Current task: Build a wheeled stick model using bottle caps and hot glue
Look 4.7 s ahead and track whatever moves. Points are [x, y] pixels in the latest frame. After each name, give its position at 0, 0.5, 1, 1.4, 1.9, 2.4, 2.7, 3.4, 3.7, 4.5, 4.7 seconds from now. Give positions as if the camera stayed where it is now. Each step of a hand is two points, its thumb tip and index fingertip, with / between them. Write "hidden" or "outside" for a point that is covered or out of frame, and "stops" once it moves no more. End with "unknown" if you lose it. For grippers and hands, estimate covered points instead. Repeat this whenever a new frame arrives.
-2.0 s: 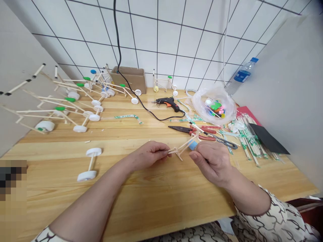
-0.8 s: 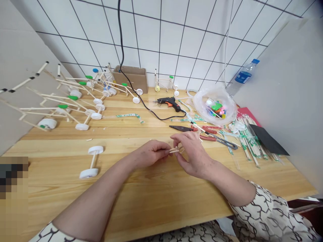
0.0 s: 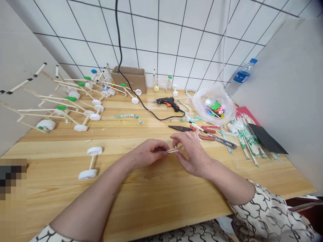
left hand: [169, 154]/[171, 157] [170, 154]/[170, 157] [170, 153]/[168, 158] [170, 153]/[169, 158] [171, 153]/[169, 158] [170, 153]/[168, 158] [170, 153]/[168, 157] [170, 153]/[168, 158] [170, 153]/[169, 159] [169, 153]/[175, 152] [168, 152]/[175, 152]
right hand: [180, 153]/[170, 140] [181, 154]/[170, 140] [184, 152]/[171, 136] [189, 145]/[180, 142] [190, 146]/[183, 149] [186, 147]/[179, 146] [188, 144]/[181, 148] [179, 151]/[182, 149] [179, 149]/[182, 150] stops

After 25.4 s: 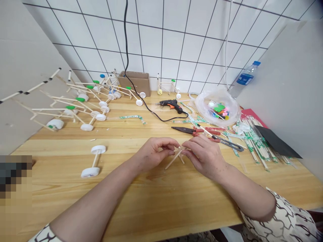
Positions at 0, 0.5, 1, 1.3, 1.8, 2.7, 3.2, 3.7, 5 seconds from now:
left hand: [175, 151]/[181, 150] [176, 151]/[181, 152] [176, 151]/[181, 151] [178, 151]/[181, 150] [179, 150]/[182, 152] [180, 152]/[182, 152] [179, 152]/[181, 150] [181, 151]/[181, 151] [169, 151]/[174, 152]

